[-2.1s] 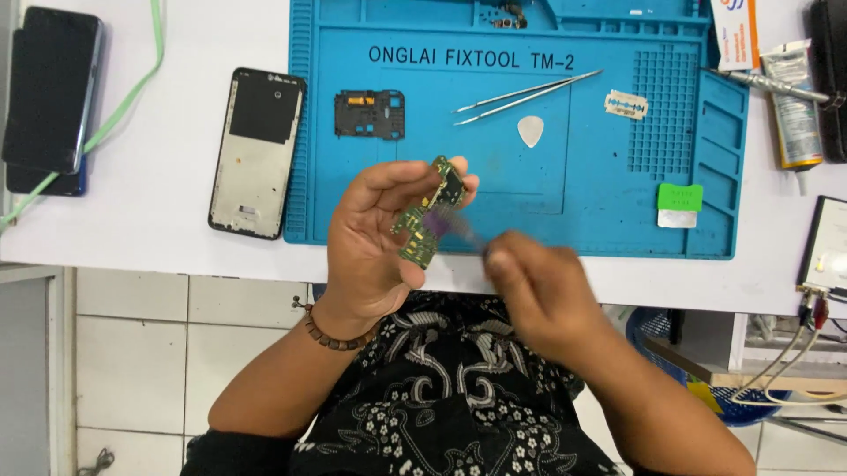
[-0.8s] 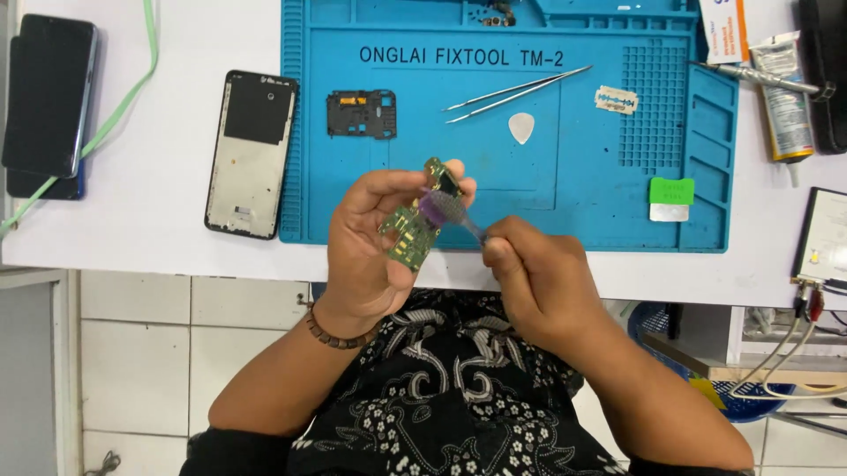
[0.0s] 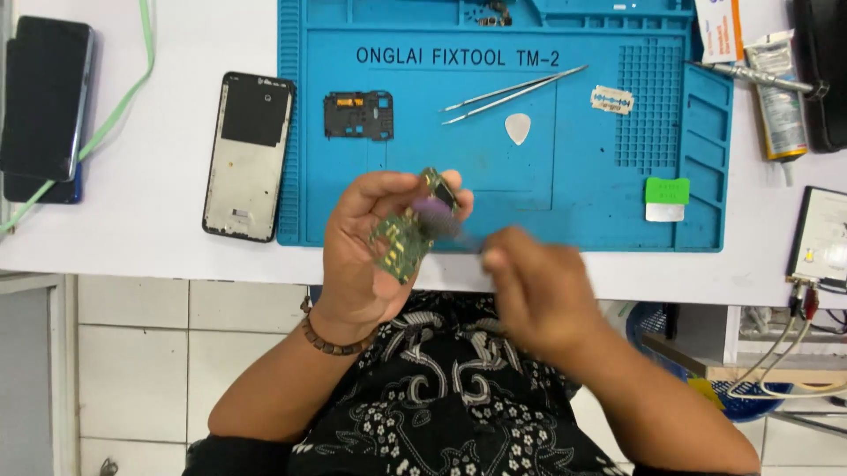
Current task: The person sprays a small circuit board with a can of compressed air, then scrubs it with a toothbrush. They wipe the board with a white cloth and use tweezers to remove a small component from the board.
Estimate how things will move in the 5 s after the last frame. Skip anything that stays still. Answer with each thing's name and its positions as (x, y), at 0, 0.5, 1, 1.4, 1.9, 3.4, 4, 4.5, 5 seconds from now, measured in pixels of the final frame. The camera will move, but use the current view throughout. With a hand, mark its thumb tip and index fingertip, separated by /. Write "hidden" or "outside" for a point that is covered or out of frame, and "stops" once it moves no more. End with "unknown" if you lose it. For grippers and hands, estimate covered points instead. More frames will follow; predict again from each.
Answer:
green phone circuit board: (410, 229) (407, 218) (451, 220) (485, 204) (464, 243) (391, 218) (398, 212) (401, 225) (413, 217)
toothbrush with purple bristles: (479, 245) (503, 228) (505, 256) (548, 164) (512, 191) (555, 208) (532, 214) stops
metal opening pick: (517, 128) (517, 128) (517, 128) (517, 128) (517, 128) (517, 128) (517, 128) (518, 127) (472, 256)
narrow metal shield cover with yellow underside: hidden hidden hidden hidden (474, 273) (404, 245) (412, 239) (403, 256) (412, 246)
left hand: (386, 290)/(413, 184) (377, 271)/(408, 174) (431, 288)/(441, 164) (453, 248)/(454, 215) (456, 311)/(456, 164) (364, 263)/(404, 154) (374, 257)/(410, 156) (354, 268)/(416, 158) (364, 246)/(420, 150)
right hand: (493, 258)/(488, 267) (519, 239)/(513, 253) (485, 235)/(475, 223) (503, 215)/(508, 231) (485, 239)/(484, 249) (563, 209)/(558, 208) (546, 162)/(550, 136) (524, 137)/(538, 123) (505, 282)/(510, 277)

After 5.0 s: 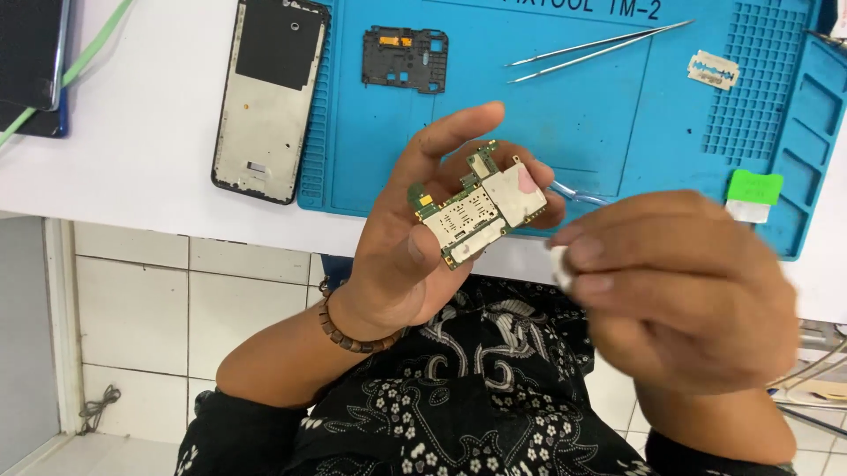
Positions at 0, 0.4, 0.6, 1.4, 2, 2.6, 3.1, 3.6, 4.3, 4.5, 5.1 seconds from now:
green phone circuit board: (483, 206) (480, 203) (476, 201) (444, 195) (432, 200) (441, 207) (423, 194) (430, 189) (461, 187) (458, 173) (464, 168)
metal opening pick: (561, 267) (505, 276) (497, 267) (496, 268) (487, 265) (489, 251) (475, 256) (479, 256) (471, 233) (480, 233) (486, 191)
narrow metal shield cover with yellow underside: (478, 242) (483, 234) (483, 232) (470, 220) (464, 214) (470, 222) (453, 206) (452, 213) (459, 220) (459, 197) (461, 192)
left hand: (426, 243)/(494, 117) (438, 241)/(491, 136) (445, 240)/(487, 134) (465, 277)/(417, 151) (465, 270)/(392, 174) (481, 285)/(404, 183) (460, 267)/(384, 172) (448, 276)/(393, 149) (431, 244)/(463, 133) (425, 215)/(464, 129) (420, 201)/(478, 128)
right hand: (579, 291)/(590, 289) (513, 283)/(533, 291) (512, 275)/(530, 282) (511, 278)/(533, 283) (522, 287)/(506, 255) (505, 269)/(519, 271) (504, 294)/(491, 246) (491, 272)/(504, 269) (470, 248)/(497, 253) (479, 249)/(506, 255) (500, 208)/(516, 217)

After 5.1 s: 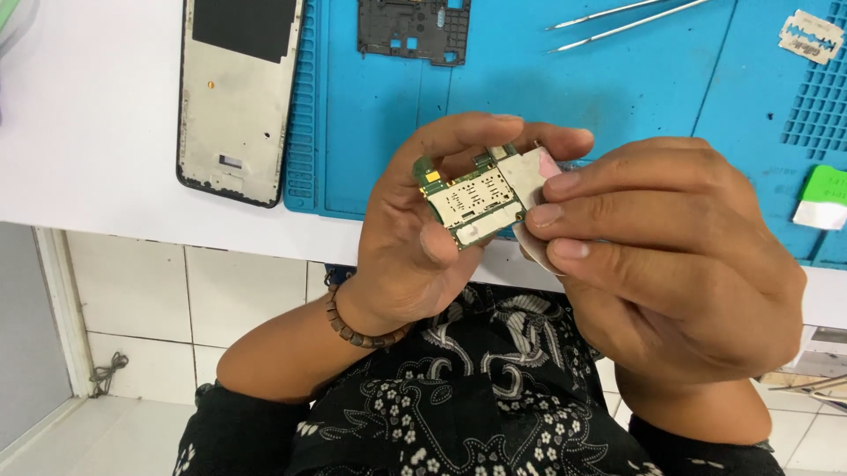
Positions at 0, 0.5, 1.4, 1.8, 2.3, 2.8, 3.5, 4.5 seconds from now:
green phone circuit board: (494, 193) (498, 194) (499, 198) (499, 200) (494, 195) (487, 177) (492, 165) (500, 175)
metal opening pick: (533, 249) (528, 258) (525, 267) (514, 283) (505, 281) (484, 264) (493, 248) (521, 255)
narrow metal shield cover with yellow underside: (488, 225) (495, 226) (497, 233) (494, 238) (493, 232) (488, 212) (491, 198) (499, 220)
left hand: (434, 242)/(513, 132) (448, 249)/(518, 140) (453, 255)/(519, 156) (459, 255)/(521, 154) (464, 256)/(514, 154) (455, 238)/(505, 151) (469, 213)/(507, 143) (479, 237)/(518, 143)
right hand: (533, 232)/(556, 249) (539, 256)/(551, 263) (526, 265)/(544, 266) (506, 277)/(531, 282) (526, 276)/(530, 286) (492, 270)/(500, 281) (500, 251)/(505, 264) (514, 234)/(552, 265)

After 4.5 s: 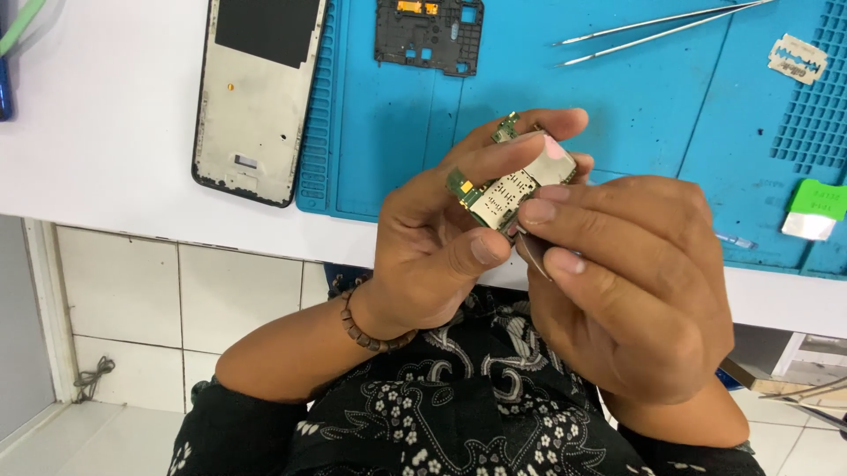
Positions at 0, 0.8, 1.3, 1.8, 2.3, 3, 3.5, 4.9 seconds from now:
green phone circuit board: (517, 178) (517, 211) (520, 218) (524, 212) (524, 204) (531, 202) (525, 190) (538, 207)
metal opening pick: (533, 255) (577, 286) (607, 280) (578, 268) (559, 248) (557, 248) (542, 238) (560, 253)
narrow metal shield cover with yellow underside: (516, 221) (541, 236) (547, 246) (527, 243) (528, 229) (540, 230) (530, 215) (543, 234)
left hand: (496, 236)/(535, 149) (535, 303)/(446, 108) (544, 307)/(472, 123) (486, 278)/(531, 103) (479, 252)/(531, 156) (499, 259)/(540, 170) (486, 235)/(523, 180) (497, 254)/(550, 184)
right hand: (525, 236)/(566, 264) (563, 281)/(602, 289) (598, 262)/(644, 280) (587, 235)/(604, 262) (604, 242)/(582, 255) (585, 244)/(575, 254) (568, 240)/(556, 252) (598, 255)/(584, 256)

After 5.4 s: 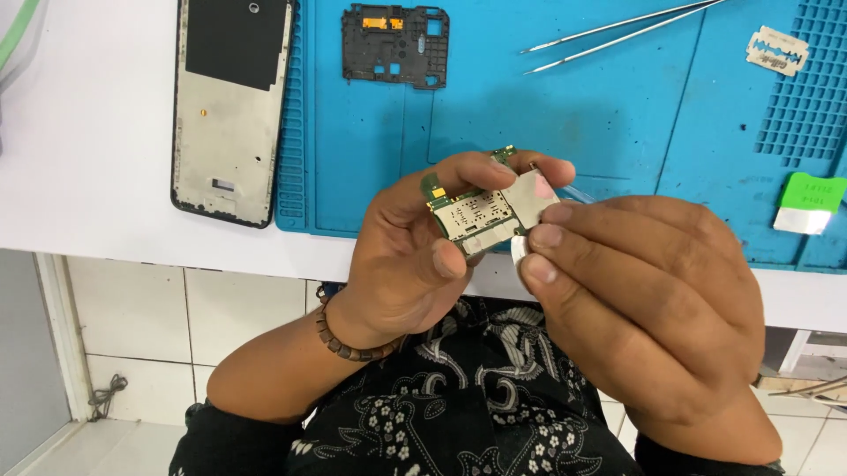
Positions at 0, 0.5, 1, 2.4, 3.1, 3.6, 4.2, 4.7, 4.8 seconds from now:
green phone circuit board: (492, 209) (492, 207) (501, 215) (526, 251) (518, 249) (513, 253) (502, 242) (340, 214) (308, 197)
toothbrush with purple bristles: (582, 197) (582, 197) (582, 197) (582, 197) (624, 213) (644, 270) (632, 258) (628, 215) (589, 220)
metal opening pick: (519, 254) (516, 248) (540, 254) (635, 153) stops
narrow metal shield cover with yellow underside: (490, 237) (487, 231) (508, 125) (517, 148) stops
left hand: (451, 255)/(503, 186) (446, 248)/(505, 176) (457, 258)/(515, 180) (510, 333)/(500, 140) (499, 331)/(503, 140) (493, 345)/(500, 155) (488, 332)/(477, 157) (353, 312)/(276, 124) (329, 302)/(211, 101)
right hand: (540, 256)/(532, 270) (533, 251)/(525, 261) (539, 247)/(562, 273) (657, 132)/(659, 135) (605, 196)/(626, 204) (646, 241)/(609, 231) (619, 249)/(593, 235) (624, 204)/(609, 192) (594, 208)/(568, 210)

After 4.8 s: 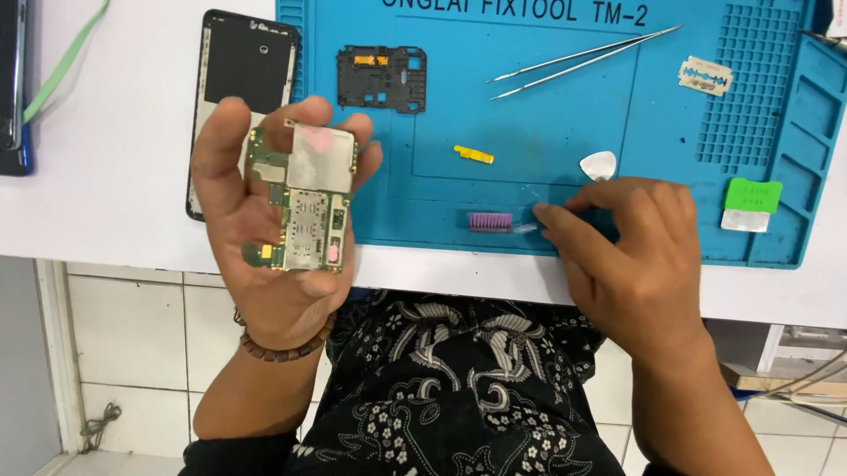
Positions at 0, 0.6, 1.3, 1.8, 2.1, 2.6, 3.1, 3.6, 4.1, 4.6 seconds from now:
green phone circuit board: (311, 197) (366, 150) outside outside outside (537, 18) (548, 22) (552, 34) (553, 46) (539, 45)
narrow metal shield cover with yellow underside: (474, 155) (463, 159) outside (628, 36) (640, 15) (627, 12) (625, 13) (630, 9) (630, 15) (632, 20)
left hand: (328, 288)/(234, 119) (385, 220)/(287, 77) outside (546, 50)/outside (552, 56)/outside (551, 30)/(535, 11) (563, 33)/(535, 15) (570, 45)/(558, 13) (567, 45)/(561, 25) (555, 38)/(542, 21)
right hand: (563, 211)/(540, 213) (485, 152)/(501, 150) outside (602, 72)/(629, 59) (617, 41)/(620, 10) (610, 38)/(612, 29) (605, 37)/(619, 27) (602, 40)/(615, 35) (591, 48)/(611, 35) (596, 53)/(592, 48)

